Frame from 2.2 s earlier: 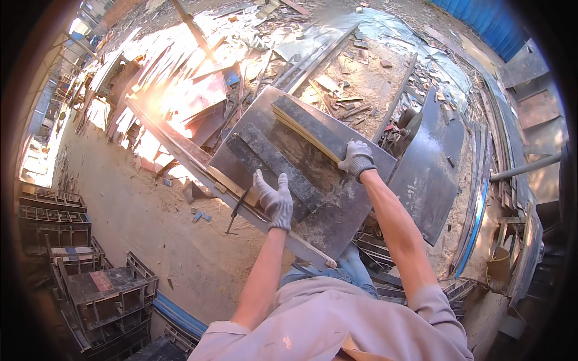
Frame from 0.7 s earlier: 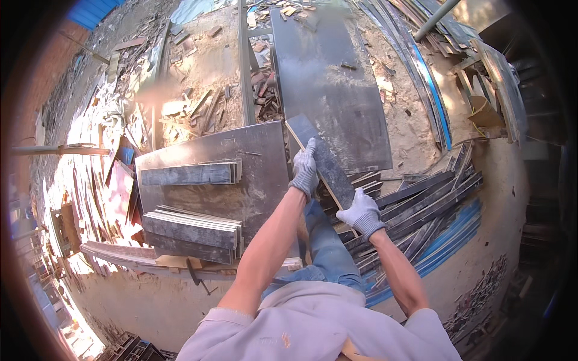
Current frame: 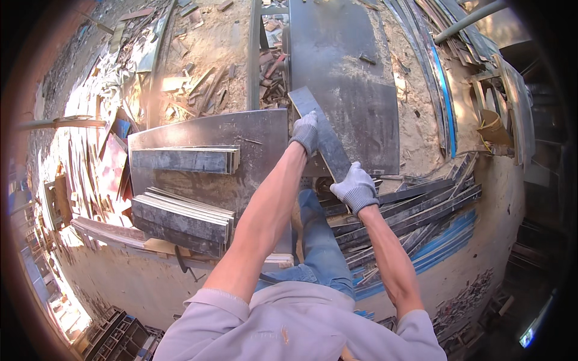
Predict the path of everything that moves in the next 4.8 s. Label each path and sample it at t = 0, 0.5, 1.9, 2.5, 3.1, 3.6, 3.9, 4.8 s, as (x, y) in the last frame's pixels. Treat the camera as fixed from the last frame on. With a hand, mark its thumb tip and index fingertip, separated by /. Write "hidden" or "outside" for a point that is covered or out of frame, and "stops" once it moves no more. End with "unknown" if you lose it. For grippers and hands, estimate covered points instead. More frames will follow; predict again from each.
pair of dark plywood strips: (323, 134) (318, 124) (323, 135) (305, 163) (170, 230) (184, 228) (174, 241) (174, 241)
pair of dark plywood strips: (179, 161) (179, 161) (179, 161) (179, 161) (179, 161) (173, 159) (185, 180) (300, 205)
left hand: (312, 116)/(313, 120) (310, 111)/(306, 109) (309, 106)/(312, 116) (300, 160)/(288, 166) (170, 229)/(169, 235) (171, 225)/(172, 228) (167, 214)/(155, 221) (321, 234)/(311, 205)
right hand: (337, 185)/(355, 172) (332, 177)/(348, 163) (337, 192)/(357, 175) (328, 229)/(338, 200) (209, 256)/(210, 235) (217, 169)/(211, 136) (223, 209)/(228, 188) (331, 260)/(345, 228)

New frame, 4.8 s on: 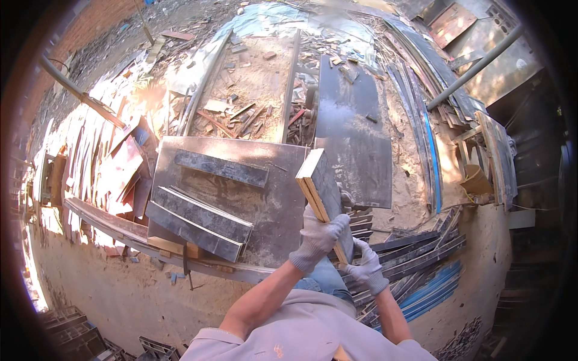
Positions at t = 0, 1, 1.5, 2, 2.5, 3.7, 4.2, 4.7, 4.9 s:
pair of dark plywood strips: (326, 203) (336, 185) (335, 174) (335, 170) (344, 186) (338, 173) (334, 166) (345, 192) (287, 208)
left hand: (345, 216)/(339, 196) (329, 168)/(324, 178) (327, 164)/(325, 167) (329, 159)/(324, 161) (327, 158)/(340, 167) (331, 156)/(330, 163) (329, 149)/(327, 155) (346, 184)/(338, 178) (264, 190)/(281, 185)
right hand: (339, 266)/(351, 239) (348, 230)/(361, 221) (350, 218)/(362, 209) (348, 213)/(361, 205) (353, 230)/(340, 227) (346, 215)/(361, 206) (342, 208)/(356, 200) (361, 236)/(340, 230) (334, 254)/(307, 249)

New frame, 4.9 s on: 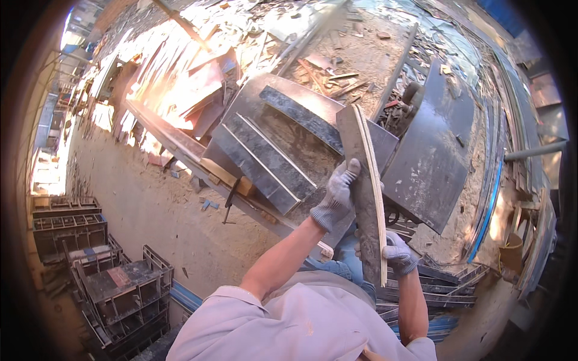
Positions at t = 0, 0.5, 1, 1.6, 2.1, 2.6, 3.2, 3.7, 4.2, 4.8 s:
pair of dark plywood strips: (368, 188) (258, 146) (266, 156) stops
pair of dark plywood strips: (303, 118) (303, 118) (300, 116) (351, 175) (398, 201) (403, 196) (392, 205) (385, 216) (395, 209) (405, 177)
left hand: (351, 160)/(367, 163) (260, 173)/(246, 177) (262, 174)/(242, 179) (365, 154)/(359, 155) (418, 217)/(415, 205) (420, 205)/(421, 195) (408, 175)/(407, 183) (399, 185)/(398, 191) (408, 186)/(407, 193) (407, 161)/(399, 168)
right hand: (386, 252)/(359, 235) (285, 180)/(298, 157) (321, 148)/(338, 123) (357, 246)/(366, 225) (368, 268)/(392, 248) (374, 266)/(400, 249) (377, 261)/(394, 250) (372, 250)/(384, 238) (379, 254)/(395, 248) (400, 221)/(416, 216)

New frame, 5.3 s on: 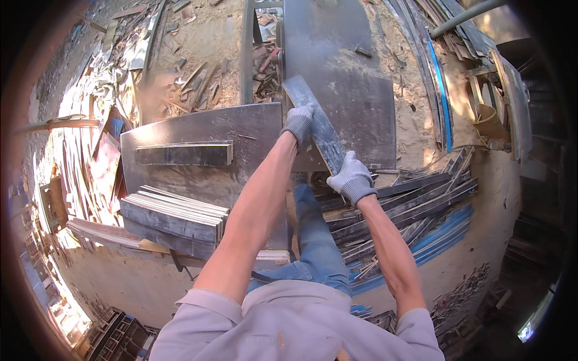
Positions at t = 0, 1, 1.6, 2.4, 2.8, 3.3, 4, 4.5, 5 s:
pair of dark plywood strips: (316, 125) (322, 143) (320, 130) (244, 181) (167, 232) (176, 228) (167, 244) stops
pair of dark plywood strips: (182, 155) (182, 155) (182, 155) (182, 155) (182, 155) (180, 150) (275, 191) (308, 189) (316, 201)
left hand: (309, 103)/(308, 112) (311, 118)/(314, 131) (310, 107)/(314, 119) (225, 191)/(224, 188) (160, 234)/(160, 238) (161, 228)/(160, 237) (280, 184)/(275, 173) (289, 169)/(331, 159) (266, 155)/(328, 164)
right hand: (334, 177)/(351, 160) (338, 204)/(358, 173) (341, 191)/(357, 167) (295, 237)/(299, 210) (206, 260)/(201, 233) (217, 161)/(217, 139) (312, 262)/(324, 225) (321, 259)/(348, 232) (321, 266)/(332, 240)

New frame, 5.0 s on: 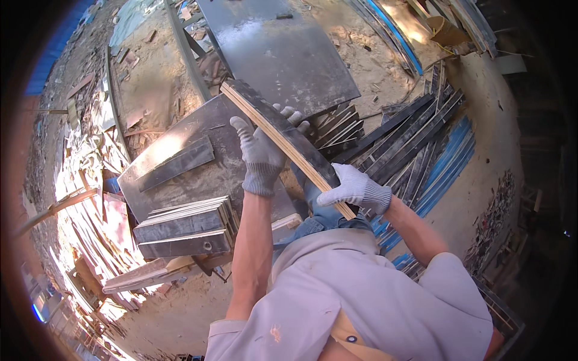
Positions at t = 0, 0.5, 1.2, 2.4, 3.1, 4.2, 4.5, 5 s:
pair of dark plywood strips: (289, 144) (298, 145) (292, 118) (279, 109) (274, 93) (285, 106) (277, 101) (277, 96)
left hand: (226, 121)/(280, 106) (229, 121)/(282, 108) (274, 105)/(277, 115) (259, 77)/(266, 78) (259, 76)/(269, 78) (258, 88)/(276, 86) (262, 84)/(271, 87) (263, 79)/(270, 83)
right hand: (319, 202)/(324, 177) (324, 199)/(317, 185) (321, 158)/(333, 141) (307, 142)/(319, 127) (313, 131)/(324, 113) (318, 130)/(304, 138) (311, 145)/(324, 118) (311, 138)/(324, 119)

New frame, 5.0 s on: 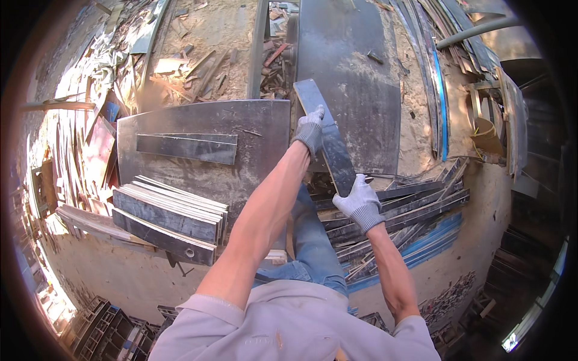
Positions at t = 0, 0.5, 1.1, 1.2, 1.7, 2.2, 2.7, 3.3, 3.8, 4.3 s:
pair of dark plywood strips: (328, 137) (324, 126) (179, 235) (161, 239) (150, 216) (151, 217) (162, 218) stops
pair of dark plywood strips: (186, 148) (186, 148) (186, 148) (186, 148) (186, 148) (186, 148) (189, 138) (275, 202) (320, 188) (325, 145)
left hand: (319, 106)/(322, 113) (317, 96)/(315, 102) (159, 225)/(174, 206) (157, 234)/(157, 227) (165, 221)/(158, 226) (162, 217)/(156, 231) (154, 238)/(142, 245) (272, 174)/(272, 170) (323, 167)/(332, 163) (312, 114)/(312, 128)
right hand: (337, 196)/(357, 183) (330, 185)/(352, 173) (251, 265)/(251, 231) (226, 260)/(222, 228) (195, 230)/(188, 196) (196, 235)/(192, 201) (233, 162)/(229, 128) (310, 271)/(315, 239) (322, 252)/(342, 233) (334, 199)/(352, 188)

